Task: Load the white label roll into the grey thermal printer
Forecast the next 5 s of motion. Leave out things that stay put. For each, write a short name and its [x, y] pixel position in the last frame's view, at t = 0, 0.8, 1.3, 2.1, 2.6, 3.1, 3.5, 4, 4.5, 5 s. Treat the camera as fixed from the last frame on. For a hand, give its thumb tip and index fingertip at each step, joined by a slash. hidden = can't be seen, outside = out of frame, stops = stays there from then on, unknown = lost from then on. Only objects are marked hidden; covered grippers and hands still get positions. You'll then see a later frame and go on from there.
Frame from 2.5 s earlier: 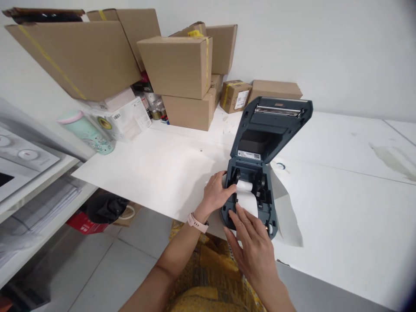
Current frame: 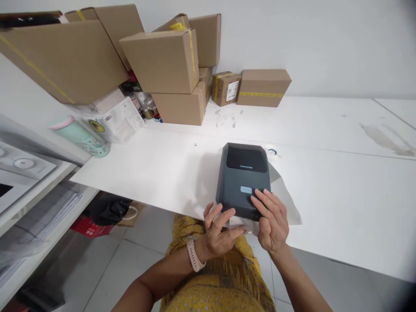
grey thermal printer with hinged lid: [244, 180] [245, 183] [245, 183] [251, 172] [246, 153] [242, 151] stops
small narrow white paper roll: hidden hidden hidden [241, 181] [241, 181] [235, 174] [249, 164] [291, 179] stops
large wide white label roll: [272, 154] [272, 154] [272, 154] [272, 154] [272, 154] [272, 154] [272, 154] [272, 154] [271, 151] [247, 164]
left hand: [240, 232]/[243, 230] [250, 222]/[246, 244] [211, 212]/[217, 222] [215, 185]/[214, 168] [229, 173]/[222, 157] [223, 174]/[222, 153] stops
right hand: [264, 217]/[253, 198] [261, 218]/[248, 194] [251, 195]/[245, 194] [286, 180]/[292, 152] [280, 77]/[285, 69] [239, 174]/[234, 176] [253, 171]/[243, 161] [287, 180]/[288, 175] [267, 157]/[266, 145] [252, 175]/[247, 157]

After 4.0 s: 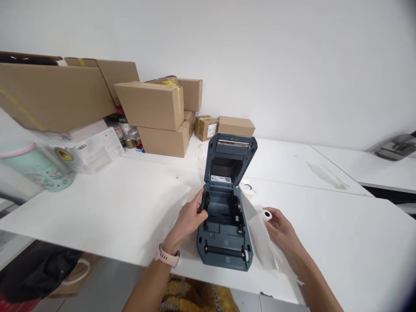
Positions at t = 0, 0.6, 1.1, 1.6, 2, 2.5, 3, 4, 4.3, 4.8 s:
grey thermal printer with hinged lid: [225, 192] [225, 192] [225, 192] [225, 192] [225, 192] [225, 192] [225, 203] [227, 220] stops
large wide white label roll: [248, 189] [248, 187] [228, 201] [221, 205] [220, 207] stops
left hand: [204, 212]/[203, 188] [203, 213]/[203, 188] [204, 214]/[204, 188] [203, 214]/[203, 188] [203, 213]/[204, 189] [203, 173]/[196, 157] unknown
right hand: [264, 217]/[265, 211] [245, 193]/[243, 181] [232, 214]/[227, 193] [211, 216]/[209, 199] [217, 259]/[211, 234] [217, 273]/[211, 254] [281, 246]/[271, 218] [246, 235]/[249, 211] [246, 239]/[234, 224] [246, 239]/[233, 233]

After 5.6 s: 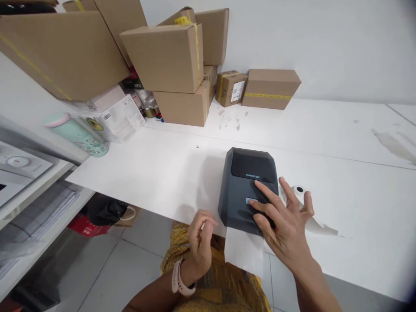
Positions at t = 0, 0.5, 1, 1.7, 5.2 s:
grey thermal printer with hinged lid: [249, 190] [251, 192] [250, 180] [249, 161] [249, 161]
small narrow white paper roll: [298, 192] [298, 192] hidden hidden [239, 183]
large wide white label roll: [246, 179] [246, 179] [246, 179] [244, 177] [284, 164]
left hand: [211, 220]/[218, 225] [233, 223]/[218, 193] [222, 163]/[218, 147] [226, 182]/[227, 159] unknown
right hand: [258, 209]/[250, 206] [275, 228]/[282, 200] unknown

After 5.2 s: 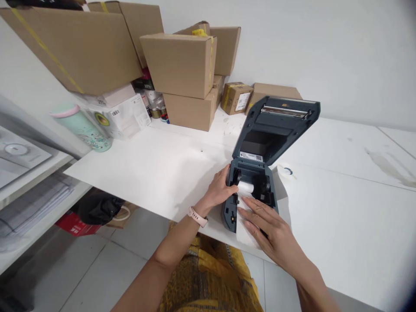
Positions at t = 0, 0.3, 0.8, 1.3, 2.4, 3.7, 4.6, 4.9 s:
grey thermal printer with hinged lid: [255, 168] [255, 168] [255, 168] [255, 168] [257, 194] stops
right hand: [247, 222]/[237, 210] [246, 223]/[237, 209] [242, 243]/[235, 229] [341, 194]/[341, 169] [287, 245]/[273, 216] [279, 233]/[263, 211] [264, 213]/[261, 216] [266, 224]/[261, 212]

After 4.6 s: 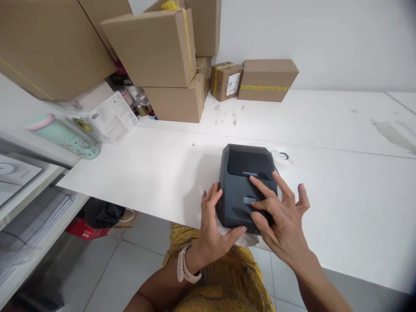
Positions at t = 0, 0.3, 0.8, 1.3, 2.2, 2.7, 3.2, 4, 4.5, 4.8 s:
grey thermal printer with hinged lid: [248, 185] [248, 185] [246, 188] [253, 187] [246, 158] stops
small narrow white paper roll: hidden hidden hidden [242, 194] [241, 180] [245, 180] [307, 184] [301, 185] stops
large wide white label roll: [283, 159] [283, 159] [283, 159] [283, 159] [283, 159] [283, 159] [283, 159] [283, 159] [279, 170] [245, 171]
left hand: [244, 227]/[222, 191] [242, 230]/[216, 189] [245, 232]/[215, 189] [220, 195]/[207, 163] [230, 180]/[223, 161] [222, 182]/[227, 161] [226, 181]/[222, 158] [224, 181]/[218, 155] stops
right hand: [255, 208]/[252, 211] [258, 220]/[252, 206] [252, 213]/[249, 207] [299, 211]/[298, 163] [244, 175]/[239, 175] [250, 187]/[241, 174] [297, 186]/[304, 180] [276, 167]/[279, 150] [273, 177]/[258, 154] [251, 184]/[237, 167]

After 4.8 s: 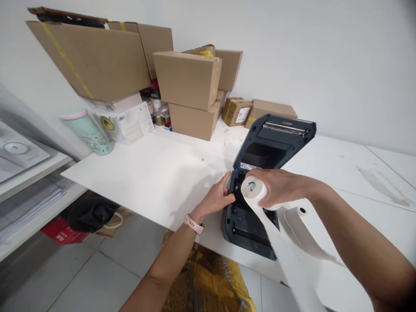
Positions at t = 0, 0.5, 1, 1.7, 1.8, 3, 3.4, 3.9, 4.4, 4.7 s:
grey thermal printer with hinged lid: [258, 172] [258, 172] [258, 172] [258, 172] [258, 172] [261, 205] [258, 206] [257, 205] [258, 213] [258, 213]
large wide white label roll: [257, 190] [248, 195] [251, 195] [253, 196] [253, 196] hidden hidden hidden hidden hidden
left hand: [234, 197]/[230, 171] [232, 197]/[230, 170] [234, 196]/[232, 172] [238, 203]/[223, 180] [247, 226]/[225, 193] [248, 251]/[226, 202] [241, 226]/[224, 195] [245, 221]/[230, 195] [253, 265]/[241, 274] [262, 273]/[247, 274]
right hand: [262, 202]/[248, 185] [242, 201]/[241, 189] [250, 239]/[241, 216] [241, 261]/[238, 241] [243, 265]/[238, 247] [265, 256]/[269, 242] [267, 250]/[263, 235] [269, 252]/[260, 241] stops

